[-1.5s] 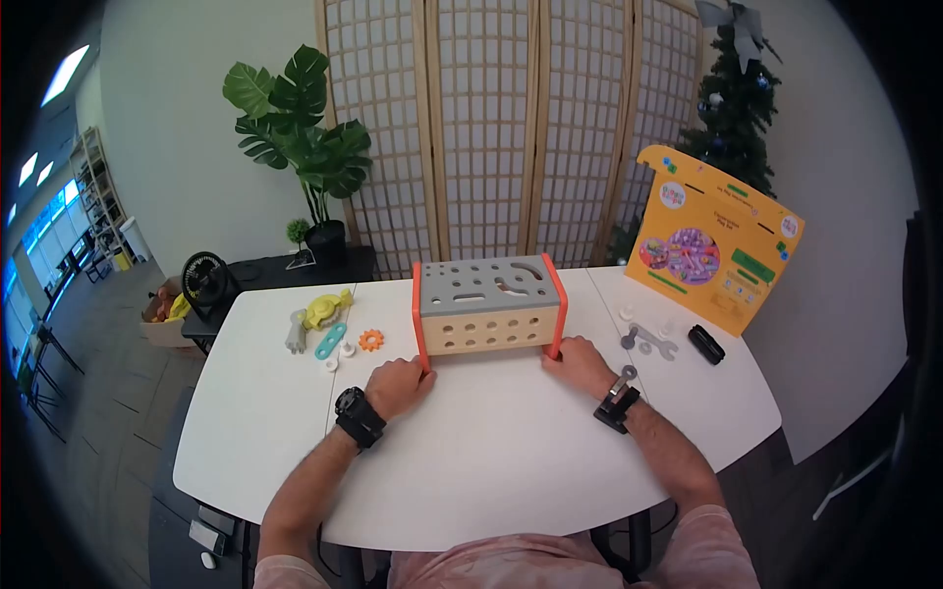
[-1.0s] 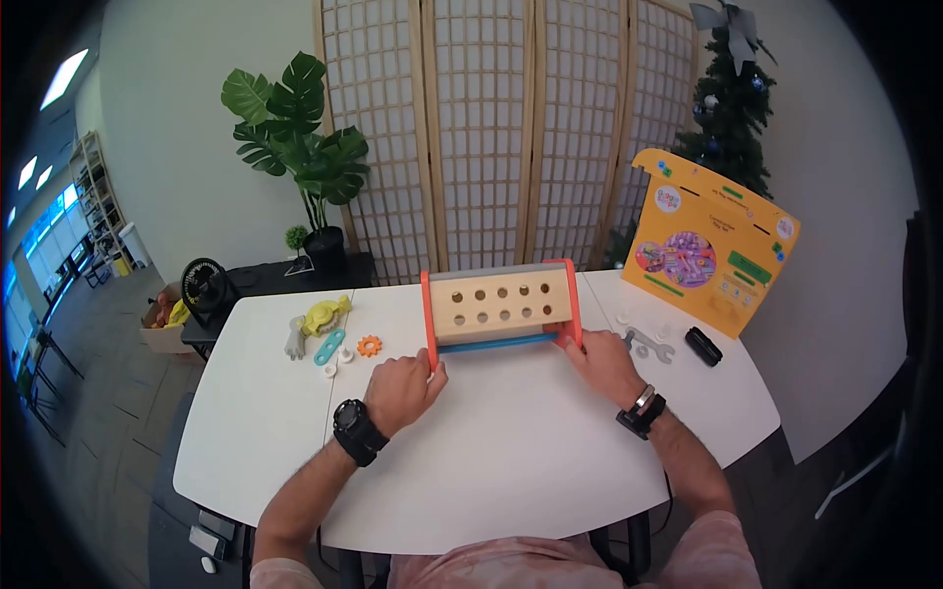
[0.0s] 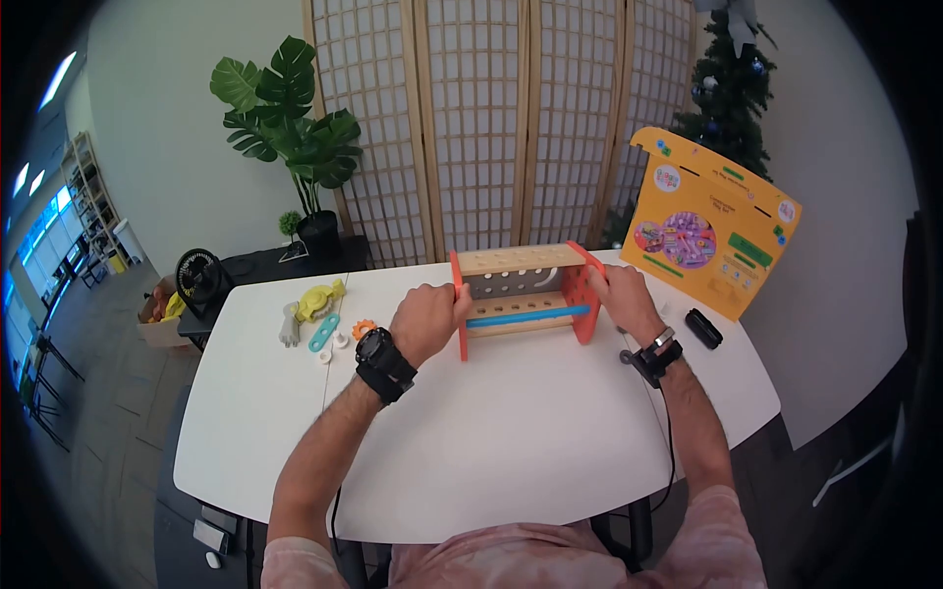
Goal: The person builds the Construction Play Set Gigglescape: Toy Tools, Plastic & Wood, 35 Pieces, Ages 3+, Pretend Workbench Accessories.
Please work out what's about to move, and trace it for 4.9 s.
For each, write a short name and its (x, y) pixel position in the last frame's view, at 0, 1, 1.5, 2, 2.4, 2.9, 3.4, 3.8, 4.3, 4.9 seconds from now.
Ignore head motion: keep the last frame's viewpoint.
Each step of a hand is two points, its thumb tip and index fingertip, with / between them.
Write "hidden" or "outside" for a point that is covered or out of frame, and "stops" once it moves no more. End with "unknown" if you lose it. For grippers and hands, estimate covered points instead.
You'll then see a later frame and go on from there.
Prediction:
gray toy wrench: (653, 327) (653, 327) (655, 346) (639, 353) (549, 368) (476, 382) (476, 391) (474, 394) (477, 407) (497, 381)
white toy nut: (324, 356) (324, 356) (348, 358) (376, 360) (403, 362) (445, 376) (447, 381) (450, 385) (450, 381) (487, 353)
left hand: (467, 284)/(447, 309) (318, 329)/(308, 336) (326, 350)/(318, 344) (337, 363)/(328, 358) (395, 360)/(398, 351) (432, 381)/(438, 372) (437, 377)/(428, 362) (444, 387)/(425, 377) (448, 380)/(429, 369) (341, 334)/(330, 318)
right hand: (590, 267)/(601, 285) (654, 335)/(655, 330) (665, 349)/(674, 343) (661, 348)/(664, 339) (582, 372)/(575, 364) (523, 394)/(505, 378) (516, 404)/(495, 389) (513, 405)/(490, 394) (506, 408)/(482, 407) (516, 389)/(506, 382)

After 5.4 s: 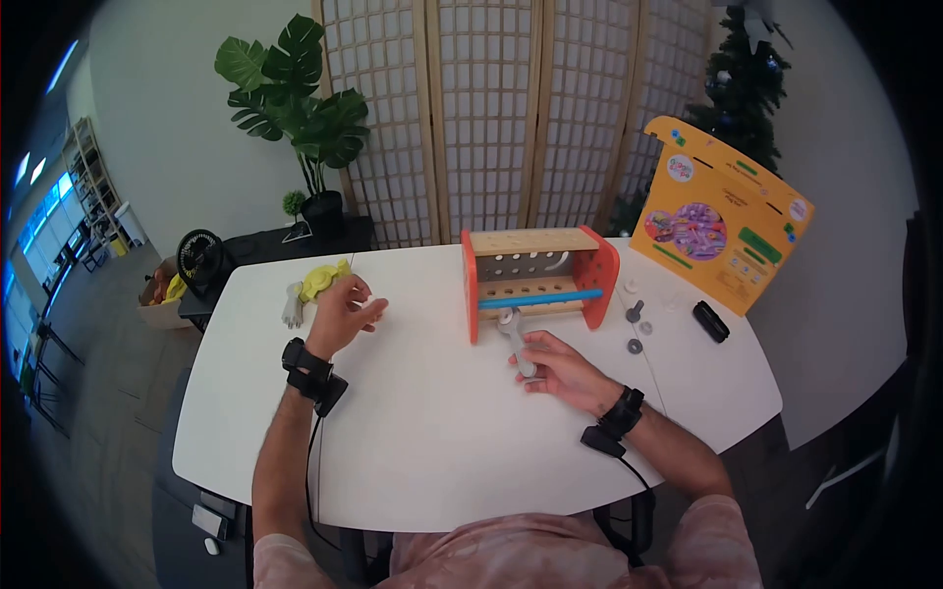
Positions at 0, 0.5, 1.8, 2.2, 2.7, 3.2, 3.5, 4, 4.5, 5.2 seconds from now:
gray toy wrench: (517, 343) (501, 318) (486, 308) stops
white toy nut: (507, 317) (492, 291) hidden hidden hidden hidden hidden hidden hidden hidden
left hand: (380, 298)/(366, 297) (448, 303)/(450, 286) (461, 288)/(458, 271) (459, 288)/(456, 277) (457, 286)/(457, 278) (454, 279)/(457, 274) (455, 279)/(457, 268) (456, 284)/(454, 269) (453, 290)/(450, 271) (457, 281)/(451, 265)
right hand: (526, 347)/(520, 339) (506, 321)/(502, 316) (486, 308)/(480, 313) stops

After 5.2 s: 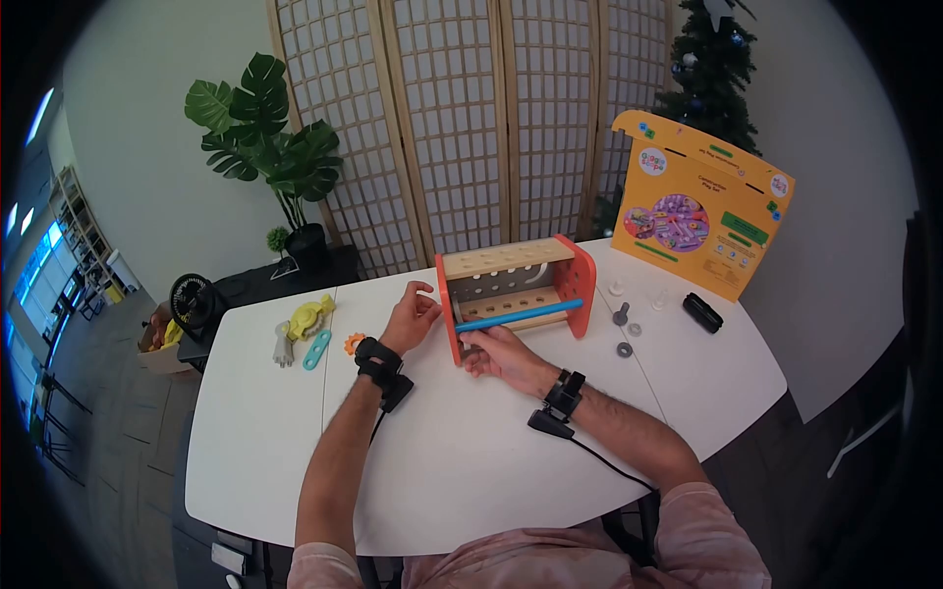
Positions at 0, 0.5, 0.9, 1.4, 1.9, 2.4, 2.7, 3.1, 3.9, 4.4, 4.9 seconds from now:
wooden toy toolbox with red ends: (514, 293) (514, 293) (514, 293) (514, 293) (511, 295) (472, 307) (463, 310) stops
gray toy wrench: (461, 327) (462, 331) (511, 380) (661, 316) (664, 335) (661, 336) (638, 339) (512, 395) (466, 387) (498, 417) (497, 416)
dark gray toy nut: (625, 349) (625, 349) (625, 349) (625, 349) (625, 349) (625, 349) (625, 349) (625, 349) (570, 363) (511, 376) (511, 372)
left hand: (438, 304)/(431, 288) (438, 305)/(430, 290) (425, 277)/(420, 258) (439, 278)/(433, 253) (447, 292)/(446, 268) (400, 304)/(401, 279) (409, 308)/(399, 281) (520, 410)/(522, 379) (470, 401)/(483, 382) (498, 434)/(523, 418) (497, 433)/(522, 413)
right hand: (464, 332)/(456, 332) (467, 337)/(457, 335) (539, 371)/(513, 372) (665, 347)/(667, 335) (674, 356)/(679, 347) (674, 354)/(679, 345) (643, 353)/(641, 337) (540, 424)/(514, 413) (607, 348)/(612, 345) (516, 391)/(516, 376) (520, 386)/(514, 372)

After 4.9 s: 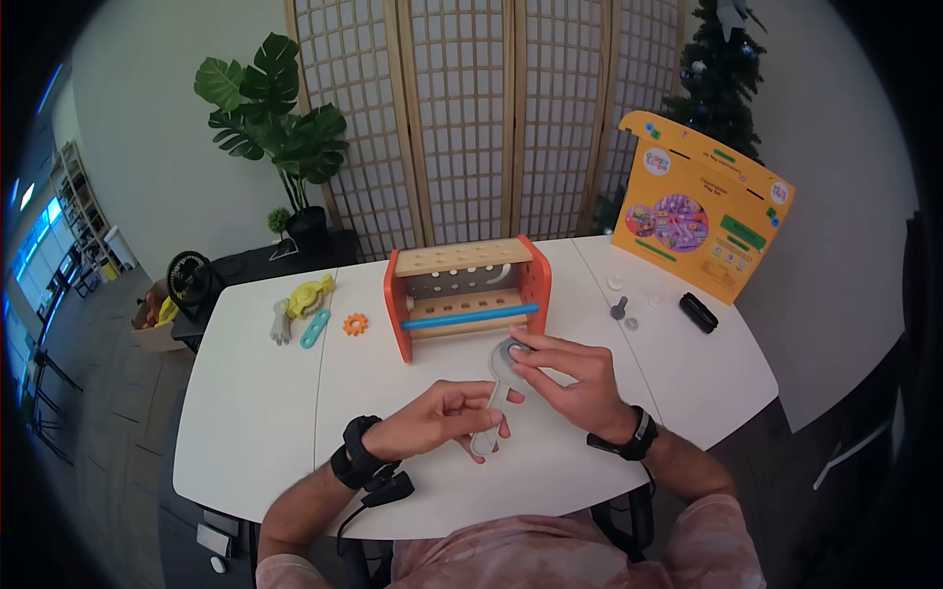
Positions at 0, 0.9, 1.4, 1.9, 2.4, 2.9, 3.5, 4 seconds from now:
gray toy wrench: (498, 396) (505, 399) (505, 401) (493, 384) (487, 340) (490, 308) (492, 294) (490, 290)
dark gray toy nut: (514, 352) (520, 353) (518, 358) (501, 345) (486, 305) (487, 280) hidden hidden
dark gray toy bolt: (619, 309) (619, 309) (619, 309) (619, 309) (623, 297) (574, 211) (490, 214) (482, 235)
left hand: (498, 413)/(522, 395) (504, 420)/(527, 400) (506, 418)/(528, 401) (498, 402)/(516, 388) (492, 350)/(502, 340) (496, 315)/(505, 309) (497, 296)/(504, 297) (493, 288)/(496, 290)
right hand: (522, 367)/(517, 352) (517, 371)/(516, 361) (518, 374)/(517, 341) (609, 286)/(621, 261) (616, 303)/(629, 297) (570, 223)/(566, 209) (497, 214)/(484, 196) (487, 232)/(478, 220)

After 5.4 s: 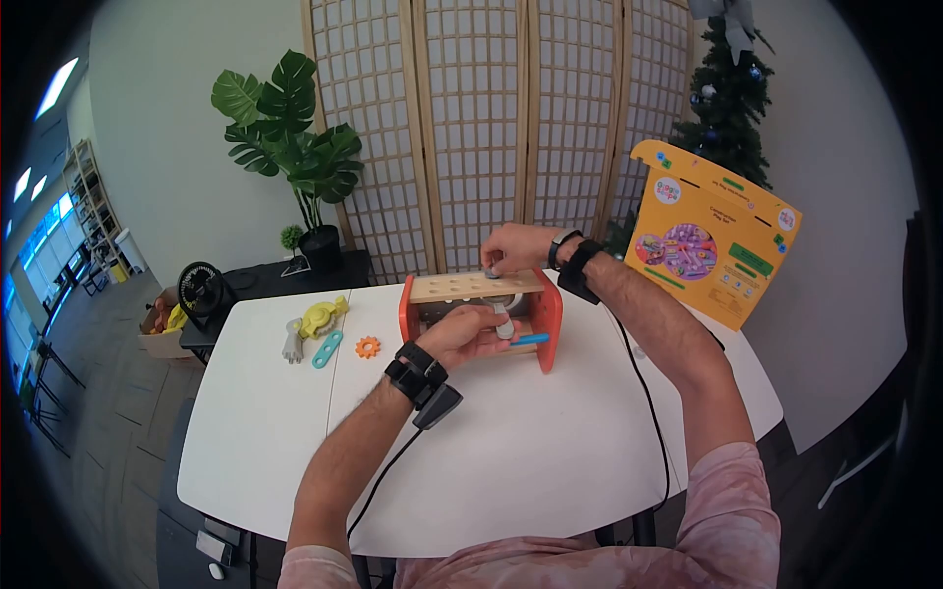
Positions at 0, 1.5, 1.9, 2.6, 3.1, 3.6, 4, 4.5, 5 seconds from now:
right hand: (495, 268)/(487, 263) (480, 265)/(500, 266) (478, 261)/(499, 263) (481, 266)/(508, 270) (476, 263)/(497, 265) (480, 261)/(501, 266) (477, 267)/(501, 272) stops

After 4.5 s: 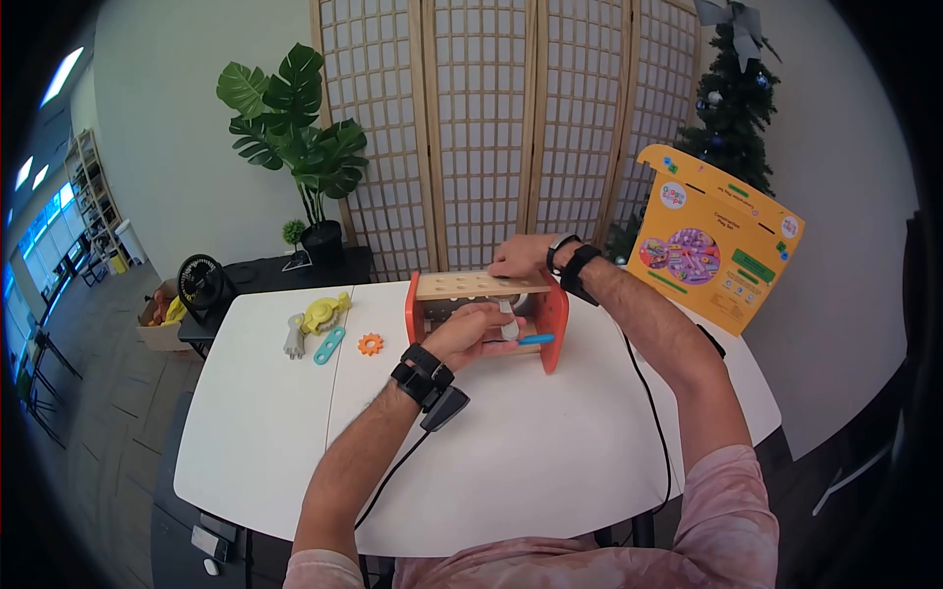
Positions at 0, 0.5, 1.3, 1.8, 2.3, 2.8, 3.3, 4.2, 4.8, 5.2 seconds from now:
gray toy wrench: (508, 316) (508, 316) (507, 316) (507, 316) (503, 348) (537, 417) (598, 333) (640, 374) hidden hidden
dark gray toy bolt: hidden hidden hidden hidden (501, 274) (501, 274) (501, 274) (501, 274) (507, 268) (516, 307)
right hand: (480, 268)/(506, 271) (483, 263)/(513, 271) (486, 270)/(505, 269) (487, 270)/(500, 270) (524, 274)/(547, 283) (554, 439)/(532, 426) (607, 367)/(597, 346) (594, 326)/(596, 337) (567, 283)/(547, 294) (564, 324)/(553, 306)

